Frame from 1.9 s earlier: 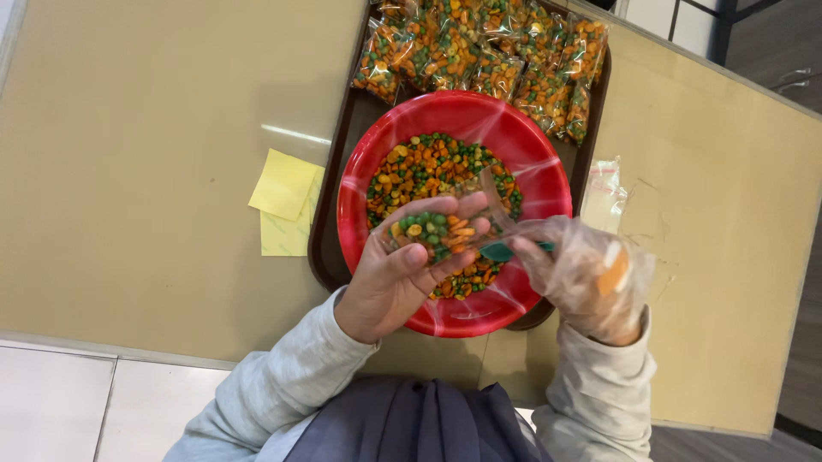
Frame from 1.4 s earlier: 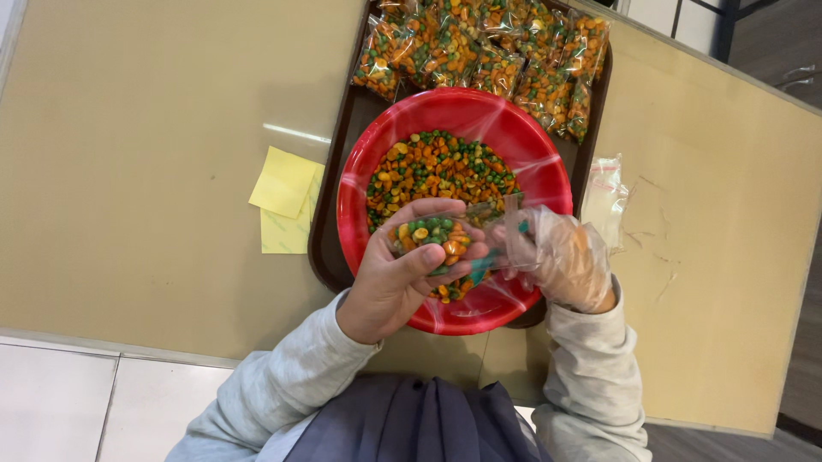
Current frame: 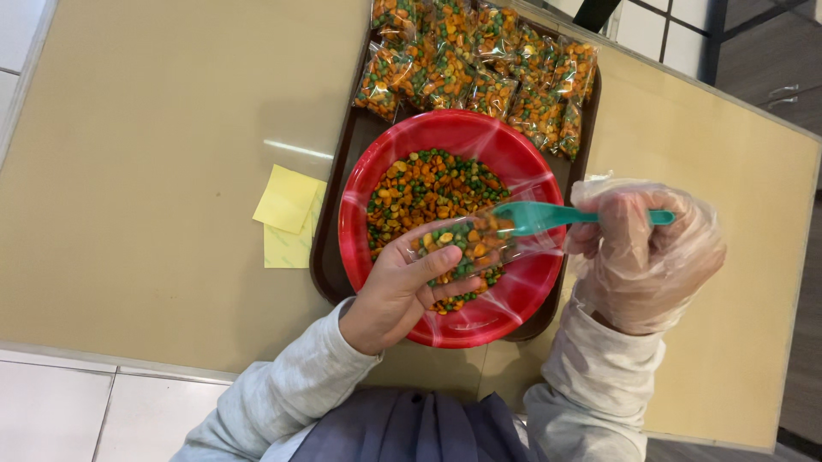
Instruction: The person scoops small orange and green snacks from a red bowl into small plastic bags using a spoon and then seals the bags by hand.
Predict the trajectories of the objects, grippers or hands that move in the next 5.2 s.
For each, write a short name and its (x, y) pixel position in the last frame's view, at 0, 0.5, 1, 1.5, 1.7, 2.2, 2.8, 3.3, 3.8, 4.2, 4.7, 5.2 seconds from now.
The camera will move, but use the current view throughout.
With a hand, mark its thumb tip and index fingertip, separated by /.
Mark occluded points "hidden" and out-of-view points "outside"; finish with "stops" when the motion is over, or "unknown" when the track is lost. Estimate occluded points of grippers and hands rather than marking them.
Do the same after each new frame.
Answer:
teal plastic spoon: (565, 216) (562, 216) (615, 200) (516, 223) (500, 227) (605, 213) (566, 250) (592, 224) (506, 234) (592, 215) (543, 229) (549, 232)
small clear bag of snacks: (462, 243) (459, 238) (451, 230) (448, 241) (448, 241) (460, 249) (469, 255) (451, 243) (450, 245) (454, 248) (456, 258) (459, 259)
left hand: (455, 252)/(468, 222) (449, 249)/(454, 215) (420, 238)/(443, 206) (439, 255)/(454, 213) (439, 256)/(454, 216) (458, 264)/(471, 226) (463, 270)/(478, 233) (444, 260)/(459, 222) (444, 261)/(459, 220) (451, 263)/(463, 227) (463, 273)/(476, 232) (464, 275)/(475, 235)
right hand: (617, 183)/(589, 204) (611, 188)/(589, 206) (661, 210)/(704, 190) (547, 212)/(495, 203) (478, 231)/(489, 229) (655, 167)/(634, 199) (617, 227)/(587, 241) (645, 221)/(609, 221) (487, 248)/(496, 232) (646, 167)/(615, 199) (591, 207)/(556, 194) (595, 180)/(564, 210)

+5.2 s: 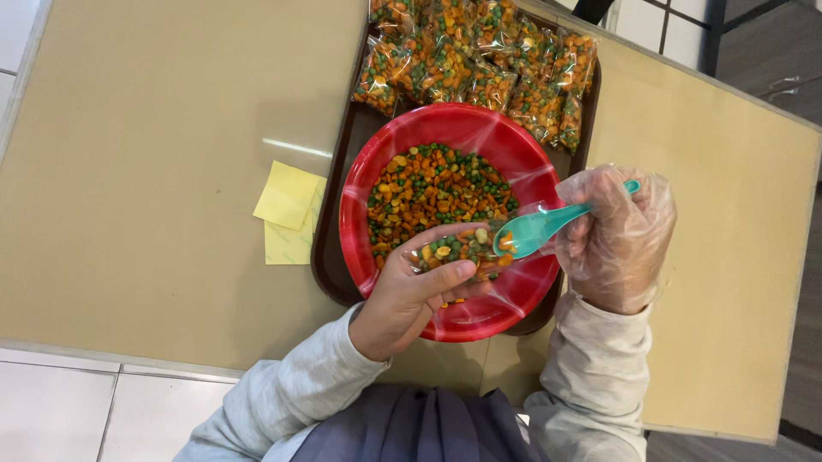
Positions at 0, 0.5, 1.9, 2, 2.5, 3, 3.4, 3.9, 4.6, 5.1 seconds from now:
teal plastic spoon: (554, 222) (526, 230) (481, 194) stops
small clear bag of snacks: (462, 252) (443, 238) (468, 258) (464, 262) (454, 267) (454, 269) (448, 280) (460, 290) (465, 279) (471, 279)
left hand: (468, 267)/(479, 227) (436, 251)/(451, 207) (454, 251)/(476, 219) (449, 245)/(475, 217) (433, 239)/(467, 227) (438, 235)/(461, 225) (441, 235)/(460, 218) (465, 275)/(480, 258) (445, 257)/(472, 242) (451, 254)/(474, 242)
right hand: (599, 169)/(567, 201) (561, 195)/(537, 210) (486, 257)/(486, 225) (484, 259)/(485, 223) (474, 242)/(482, 230) (464, 243)/(472, 237) (475, 228)/(484, 220) (477, 255)/(477, 247) (708, 297)/(709, 301) (673, 286)/(672, 283)

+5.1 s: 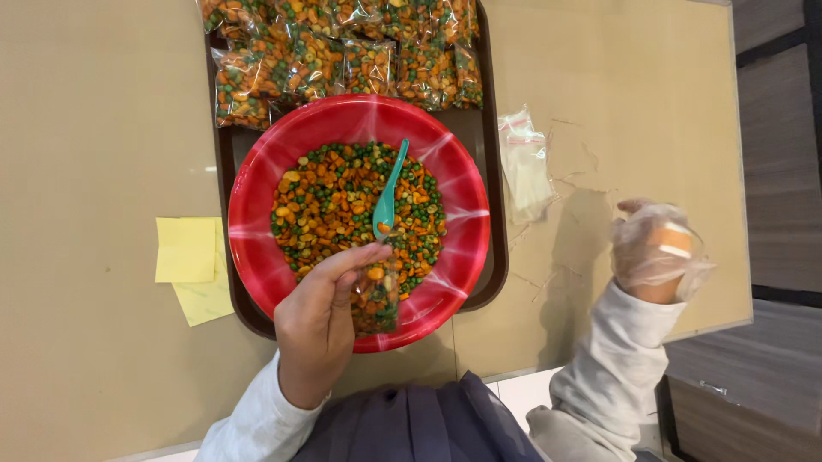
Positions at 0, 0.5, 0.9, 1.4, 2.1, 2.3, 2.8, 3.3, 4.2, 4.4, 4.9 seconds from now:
small clear bag of snacks: (375, 291) (368, 296) (339, 300) (337, 294) (330, 329) (324, 337) (329, 340) (325, 342) (335, 337) (335, 338) (373, 261)
left hand: (343, 273)/(369, 250) (334, 289)/(354, 257) (281, 291)/(298, 257) (275, 289)/(294, 266) (257, 311)/(261, 299) (252, 320)/(262, 312) (254, 330)/(269, 324) (249, 334)/(263, 331) (249, 346)/(268, 333) (257, 356)/(283, 344) (324, 292)/(303, 268)
right hand: (612, 212)/(610, 208) (365, 277)/(371, 259) (312, 279)/(319, 262) (306, 277)/(308, 266) (295, 305)/(291, 285) (297, 311)/(289, 293) (312, 311)/(301, 306) (321, 316)/(306, 311) (352, 314)/(347, 293) (346, 307)/(341, 288) (335, 317)/(315, 250)

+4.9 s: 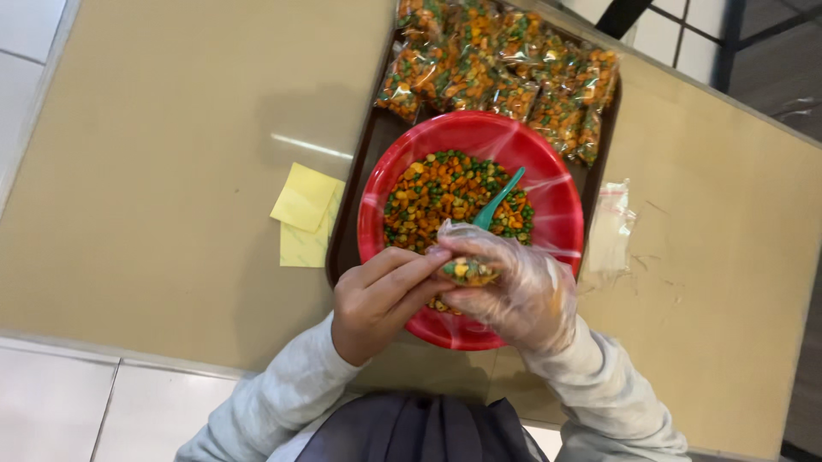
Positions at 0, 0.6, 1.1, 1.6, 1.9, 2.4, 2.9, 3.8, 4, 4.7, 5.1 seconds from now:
small clear bag of snacks: (469, 269) (600, 73) (592, 80) stops
empty clear plastic bag: hidden hidden (625, 225) (625, 225) (625, 225) (625, 225) (616, 223) (625, 220) (627, 220) (634, 245) (649, 296)
left hand: (447, 280)/(445, 253) (408, 236)/(422, 218) (423, 245)/(437, 236) (424, 243)/(438, 237) (426, 245)/(438, 239) (425, 244)/(438, 238) (425, 245)/(438, 239) (426, 247)/(439, 240) (429, 246)/(443, 240) (506, 312)/(527, 303) (637, 348)/(615, 275)
right hand: (449, 304)/(452, 241) (608, 78)/(637, 57) (600, 254)/(639, 235) (602, 226)/(625, 211) (629, 213)/(639, 219) (636, 217)/(637, 216) (613, 206)/(625, 203) (631, 206)/(640, 209) (626, 216)/(639, 206) (647, 214)/(644, 213) (666, 253)/(661, 254)

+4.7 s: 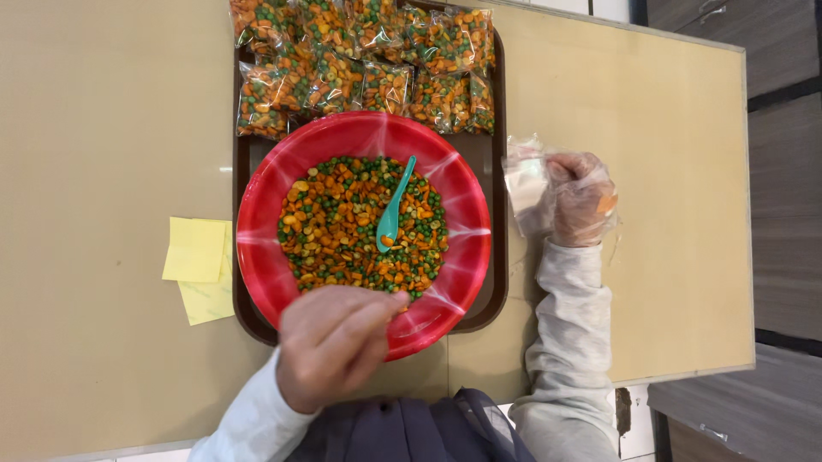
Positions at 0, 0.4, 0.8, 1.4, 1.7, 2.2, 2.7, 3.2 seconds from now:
small clear bag of snacks: (456, 41) (456, 41) (456, 41) (456, 41) (456, 41) (412, 24) (351, 27) (351, 27)
empty clear plastic bag: (537, 199) (551, 250) (570, 308) (494, 306) (391, 289) (344, 274) (332, 281) (318, 282)
left hand: (380, 317)/(403, 300) (544, 307)/(511, 238) (547, 287)/(557, 279) (488, 291)/(502, 282) (379, 282)/(397, 275) (352, 275)/(372, 270) (375, 271)/(382, 274) (349, 268)/(360, 258)
right hand: (553, 161)/(550, 161) (571, 197)/(567, 200) (575, 307)/(560, 258) (541, 184)/(555, 174) (565, 139)/(589, 121) (408, 62)/(396, 15) (358, 272)/(348, 220) (348, 281)/(348, 267)

